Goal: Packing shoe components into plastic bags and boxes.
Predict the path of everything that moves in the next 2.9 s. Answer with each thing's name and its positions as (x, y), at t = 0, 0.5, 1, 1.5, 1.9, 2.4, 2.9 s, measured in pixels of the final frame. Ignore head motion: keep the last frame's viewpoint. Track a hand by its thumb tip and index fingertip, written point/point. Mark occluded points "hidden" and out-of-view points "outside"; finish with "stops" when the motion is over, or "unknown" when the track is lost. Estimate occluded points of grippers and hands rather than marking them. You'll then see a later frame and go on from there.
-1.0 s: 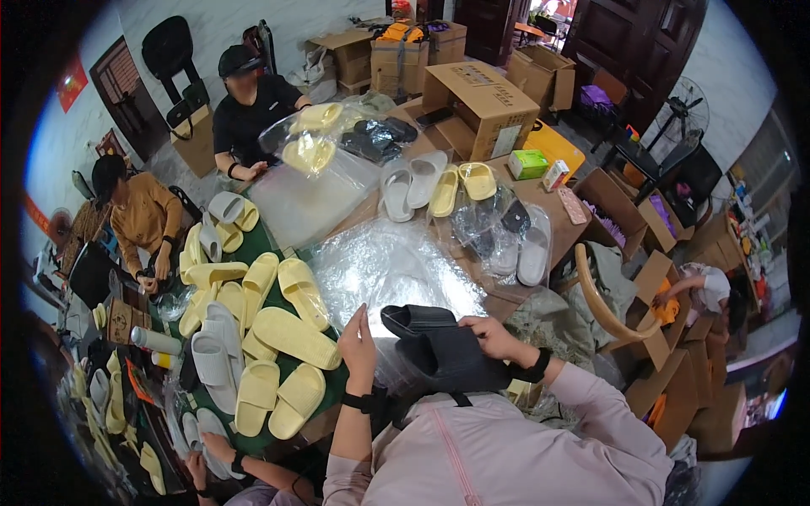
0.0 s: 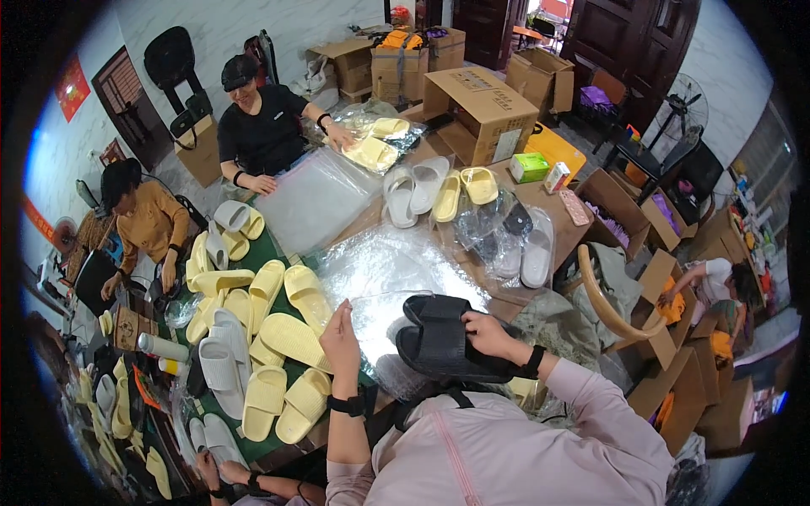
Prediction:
pair of black slippers: (448, 339) (431, 327) (424, 305) (419, 299) (415, 299) (419, 311) (425, 324)
clear plastic bag: (394, 343) (410, 339) (413, 308) (412, 302) (410, 299) (413, 307) (419, 320)
left hand: (346, 312)/(346, 302) (375, 321)/(373, 309) (414, 332)/(413, 313) (420, 340)/(423, 324) (421, 340)/(422, 319) (411, 323)/(412, 294) (389, 293)/(387, 284)
right hand: (469, 337)/(466, 333) (451, 333)/(444, 325) (440, 332)/(437, 322) (432, 322)/(431, 309) (424, 329)/(424, 312) (427, 342)/(423, 331) (429, 361)/(423, 351)

